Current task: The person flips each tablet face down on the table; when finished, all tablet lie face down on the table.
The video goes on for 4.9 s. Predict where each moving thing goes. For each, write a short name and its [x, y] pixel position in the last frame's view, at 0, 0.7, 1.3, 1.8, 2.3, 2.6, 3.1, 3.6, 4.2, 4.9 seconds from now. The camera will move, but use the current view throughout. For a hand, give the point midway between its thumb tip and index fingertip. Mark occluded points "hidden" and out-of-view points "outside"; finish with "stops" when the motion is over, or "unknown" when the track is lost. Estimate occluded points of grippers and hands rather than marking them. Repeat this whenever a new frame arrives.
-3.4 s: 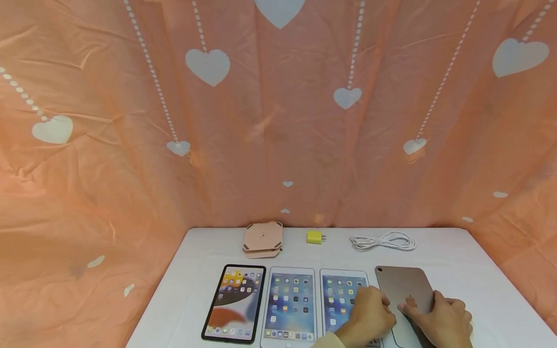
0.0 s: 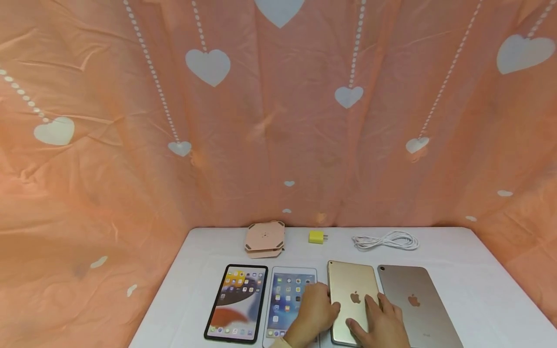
white-bezel tablet with gold back: [292, 304] [292, 304] [292, 304] [292, 304] [294, 305] [295, 306] [304, 302] [303, 296] [294, 298] [297, 298]
left hand: [333, 303] [333, 307] [289, 301] [263, 301] [276, 307] [280, 306] [294, 307] [304, 297] [275, 288] [275, 294]
right hand: [354, 312] [357, 312] [342, 303] [326, 307] [322, 310] [322, 308] [319, 303] [304, 298] [298, 318] [303, 319]

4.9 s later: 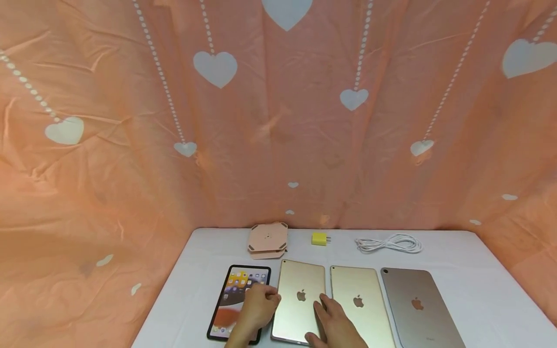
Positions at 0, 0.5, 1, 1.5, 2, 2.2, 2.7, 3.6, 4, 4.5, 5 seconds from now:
black-bezel tablet with gray back: [240, 303] [240, 303] [240, 303] [240, 303] [240, 303] [240, 303] [239, 303] [252, 291] [249, 294] stops
left hand: [277, 295] [279, 300] [278, 303] [254, 303] [207, 298] [205, 299] [218, 298] [249, 296] [241, 291] [224, 288] [221, 293]
right hand: [306, 320] [308, 320] [308, 321] [298, 309] [271, 305] [264, 306] [265, 305] [251, 298] [246, 306] [249, 318] [251, 319]

